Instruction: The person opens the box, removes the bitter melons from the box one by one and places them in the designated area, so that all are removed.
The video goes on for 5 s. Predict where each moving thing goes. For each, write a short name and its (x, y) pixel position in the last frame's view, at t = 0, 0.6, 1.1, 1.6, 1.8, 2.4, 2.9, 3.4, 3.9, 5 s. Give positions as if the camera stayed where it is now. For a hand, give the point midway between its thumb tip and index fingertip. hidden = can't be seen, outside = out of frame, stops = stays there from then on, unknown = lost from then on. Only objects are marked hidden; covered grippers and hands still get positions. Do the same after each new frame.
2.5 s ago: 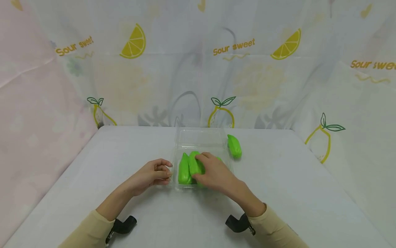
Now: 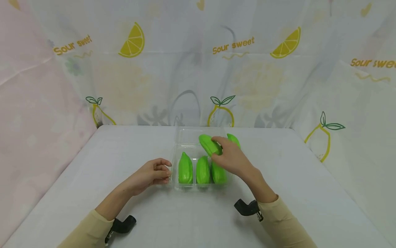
green bitter melon: (210, 146) (225, 134) (236, 130) (241, 133) (243, 135) (245, 142) stops
right hand: (209, 147) (226, 135) (236, 132) (241, 135) (243, 137) (245, 142) (245, 144) (245, 145) (247, 144) (237, 139)

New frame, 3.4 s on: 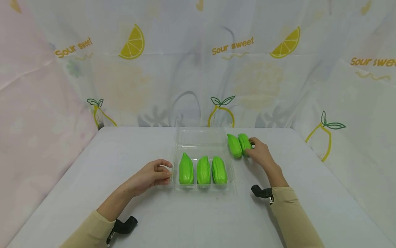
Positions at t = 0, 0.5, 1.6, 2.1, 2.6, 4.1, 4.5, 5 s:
right hand: (246, 145) (248, 144) (237, 139) (223, 142) (213, 155) (209, 173) (212, 170) (214, 166)

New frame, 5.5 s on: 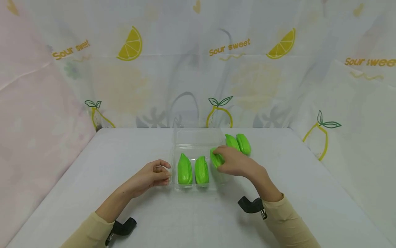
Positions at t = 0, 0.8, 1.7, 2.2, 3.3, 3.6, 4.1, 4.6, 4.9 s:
green bitter melon: (218, 160) (223, 153) (234, 141) (242, 138) (254, 139) (255, 142) stops
right hand: (215, 161) (220, 155) (232, 141) (240, 138) (253, 140) (253, 143) (252, 145) stops

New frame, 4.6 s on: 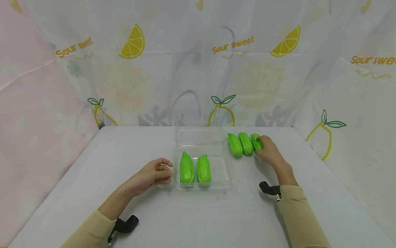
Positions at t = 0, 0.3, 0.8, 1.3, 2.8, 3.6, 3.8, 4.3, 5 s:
right hand: (255, 146) (254, 145) (254, 145) (250, 141) (212, 158) (198, 170) stops

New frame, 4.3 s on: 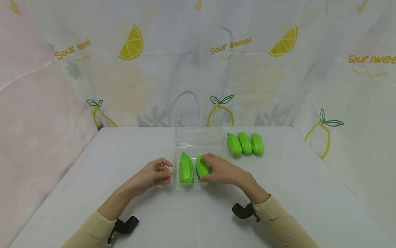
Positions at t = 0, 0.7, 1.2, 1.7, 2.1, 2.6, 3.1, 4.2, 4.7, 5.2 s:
green bitter melon: (204, 169) (204, 168) (204, 166) (205, 164) (207, 160) (211, 153) (219, 146) (242, 132) (255, 128) (264, 130)
right hand: (197, 172) (198, 171) (200, 169) (201, 167) (203, 164) (208, 156) (216, 150) (239, 134) (252, 130) (261, 132)

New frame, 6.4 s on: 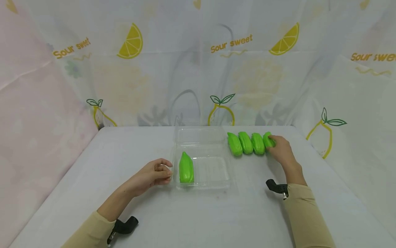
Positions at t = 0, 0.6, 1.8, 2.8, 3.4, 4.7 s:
right hand: (266, 142) (267, 142) (265, 136) (244, 134) (226, 141) (193, 166)

